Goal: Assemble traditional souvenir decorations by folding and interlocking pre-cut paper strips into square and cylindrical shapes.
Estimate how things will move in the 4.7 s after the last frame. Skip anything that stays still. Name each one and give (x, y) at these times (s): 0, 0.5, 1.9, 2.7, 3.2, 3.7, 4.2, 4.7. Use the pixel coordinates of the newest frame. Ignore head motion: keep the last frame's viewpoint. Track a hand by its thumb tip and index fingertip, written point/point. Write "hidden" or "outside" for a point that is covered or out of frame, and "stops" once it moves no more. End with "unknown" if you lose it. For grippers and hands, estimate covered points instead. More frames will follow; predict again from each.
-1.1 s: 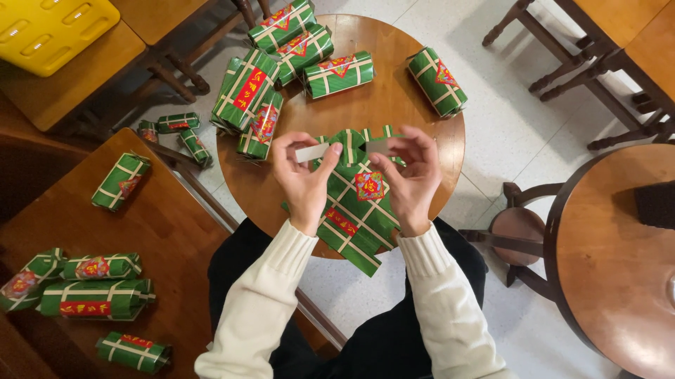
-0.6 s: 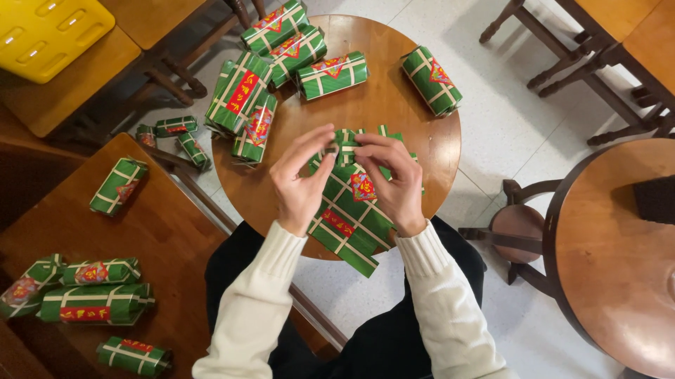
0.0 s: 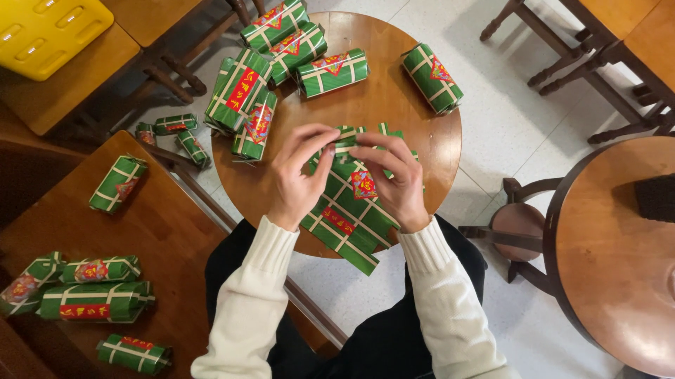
green paper cylinder with red emblem: (345, 147) (348, 145) (339, 148) (339, 149) (344, 147) (345, 130) (344, 124) (344, 135)
left hand: (333, 146)/(339, 132) (348, 161)/(346, 144) (351, 170)/(351, 162) (356, 171)/(346, 163) (352, 170)/(350, 158) (295, 133)/(296, 122) (308, 137)/(302, 120) (299, 141)/(298, 120)
right hand: (364, 154)/(352, 151) (367, 149)/(367, 131) (357, 148)/(363, 154) (363, 152)/(366, 160) (359, 163)/(363, 163) (403, 128)/(389, 119) (387, 142)/(384, 127) (390, 145)/(384, 138)

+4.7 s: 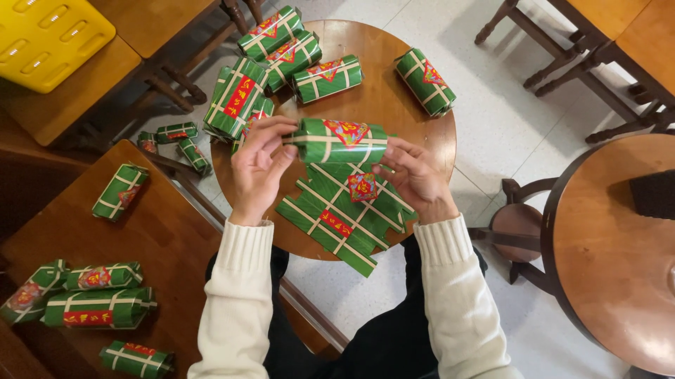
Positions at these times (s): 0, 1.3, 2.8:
green paper cylinder with red emblem: (341, 141) (393, 90) (393, 90)
flat green pre-cut paper sheet: (349, 205) (347, 198) (351, 178)
left hand: (296, 148)/(294, 128) (336, 195)/(325, 142) (326, 154)/(313, 148)
right hand: (386, 150)/(380, 143) (411, 132)/(427, 115) (383, 132)/(390, 122)

